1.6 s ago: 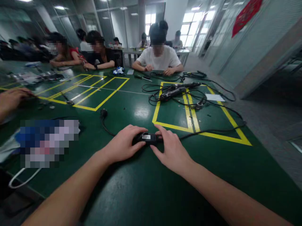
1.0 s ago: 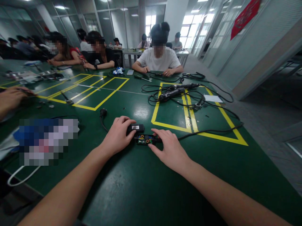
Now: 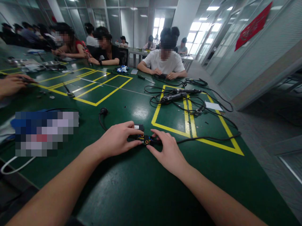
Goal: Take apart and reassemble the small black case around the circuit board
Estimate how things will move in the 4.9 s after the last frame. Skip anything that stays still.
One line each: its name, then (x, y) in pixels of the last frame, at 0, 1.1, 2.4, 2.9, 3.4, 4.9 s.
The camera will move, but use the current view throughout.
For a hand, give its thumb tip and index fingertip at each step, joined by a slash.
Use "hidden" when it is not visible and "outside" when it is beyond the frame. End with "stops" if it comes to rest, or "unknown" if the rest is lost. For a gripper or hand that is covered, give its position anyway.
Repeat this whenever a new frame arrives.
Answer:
black case cover with white label: (137, 128) (137, 128) (145, 138) (145, 139) (145, 138) (143, 142)
left hand: (140, 143)/(143, 136) (133, 138)/(137, 139) (143, 142)/(147, 136) (143, 142)/(145, 137) (143, 143)/(146, 135) (142, 145)/(143, 138)
right hand: (149, 146)/(148, 132) (156, 145)/(152, 143) (155, 148)/(148, 131) (151, 140)/(148, 137) (151, 140)/(148, 137) (148, 144)/(146, 138)

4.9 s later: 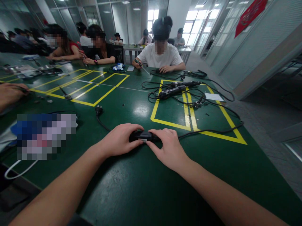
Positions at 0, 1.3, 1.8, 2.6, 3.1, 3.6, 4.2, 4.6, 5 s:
black case cover with white label: (143, 139) (134, 126) (133, 126) (133, 126) (133, 126) (133, 126) (133, 126) (130, 124) (145, 134)
left hand: (143, 142)/(143, 134) (135, 125)/(135, 117) (143, 141)/(133, 137) (138, 134)/(141, 133) (131, 135)/(142, 133) (133, 133)/(136, 136) (133, 132)/(138, 133) (130, 127)/(132, 121) (142, 136)/(149, 131)
right hand: (148, 140)/(146, 134) (149, 141)/(146, 134) (148, 142)/(147, 135) (148, 142)/(147, 134) (149, 141)/(147, 133) (156, 138)/(152, 140) (155, 138)/(152, 140) (154, 137)/(154, 140) (162, 137)/(153, 128)

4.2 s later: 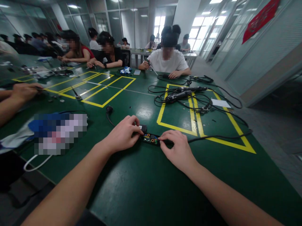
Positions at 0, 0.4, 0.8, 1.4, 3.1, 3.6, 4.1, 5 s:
black case cover with white label: (140, 128) (136, 126) (151, 136) (151, 137) (144, 130) stops
left hand: (139, 134)/(144, 135) (136, 129)/(138, 123) (148, 139)/(156, 134) (150, 141)/(155, 136) (149, 136)/(157, 123) unknown
right hand: (161, 141)/(158, 143) (160, 140)/(159, 143) (168, 140)/(159, 131) (162, 137)/(157, 137) (154, 144)/(155, 138) (155, 144)/(156, 138) (155, 144)/(156, 138) (153, 145)/(154, 138)

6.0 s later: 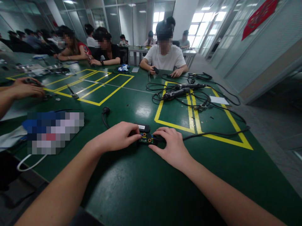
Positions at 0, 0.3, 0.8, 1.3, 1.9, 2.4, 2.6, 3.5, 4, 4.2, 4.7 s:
black case cover with white label: (142, 128) (142, 128) (142, 128) (142, 128) (142, 128) (141, 127) (146, 126) (148, 136) (148, 137) (148, 137) (148, 141)
left hand: (142, 136)/(138, 140) (141, 137)/(137, 142) (140, 139)/(137, 139) (135, 137)/(138, 139) (136, 137)/(136, 138) (139, 130)/(143, 124) (143, 132)/(147, 124) (146, 143)/(150, 134) (147, 144)/(150, 136) stops
right hand: (151, 144)/(152, 136) (151, 144)/(151, 136) (151, 144)/(151, 135) (151, 144)/(151, 136) (157, 137)/(156, 139) (156, 138)/(155, 141) (161, 138)/(156, 131) (156, 135)/(153, 136) (152, 140)/(151, 135) (151, 140)/(151, 137) (152, 142)/(153, 135)

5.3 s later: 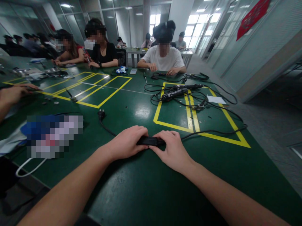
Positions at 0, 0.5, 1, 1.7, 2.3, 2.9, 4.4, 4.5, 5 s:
black case cover with white label: (148, 144) (147, 143) (148, 136) (142, 126) (138, 126) (138, 126) (138, 127) (138, 126) (147, 136)
left hand: (147, 147)/(144, 142) (147, 146)/(145, 142) (148, 139)/(151, 131) (142, 131)/(144, 123) (145, 139)/(136, 138) (142, 138)/(138, 139) (136, 128)/(138, 122) (136, 129)/(139, 122) (146, 140)/(150, 132)
right hand: (151, 144)/(152, 142) (149, 145)/(150, 140) (151, 144)/(149, 133) (151, 143)/(150, 134) (151, 142)/(150, 135) (151, 142)/(152, 132) (156, 137)/(155, 140) (156, 137)/(155, 140) (163, 139)/(154, 131)

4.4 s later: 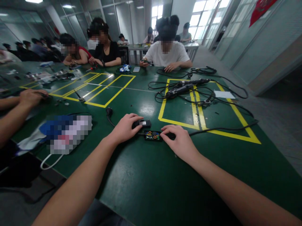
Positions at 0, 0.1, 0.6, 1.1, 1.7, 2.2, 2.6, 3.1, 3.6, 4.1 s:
black case cover with white label: (143, 124) (143, 123) (152, 132) (153, 133) (151, 134) (143, 125) stops
left hand: (141, 125)/(144, 119) (142, 126)/(144, 119) (152, 136)/(156, 129) (152, 139)/(155, 132) (153, 140)/(154, 131) (145, 129)/(146, 122) (142, 130)/(141, 129) (141, 133)/(140, 134) stops
right hand: (161, 133)/(161, 136) (161, 133)/(160, 136) (169, 135)/(160, 127) (161, 133)/(158, 132) (158, 139)/(156, 127) (157, 142)/(156, 127) (156, 143)/(155, 129) stops

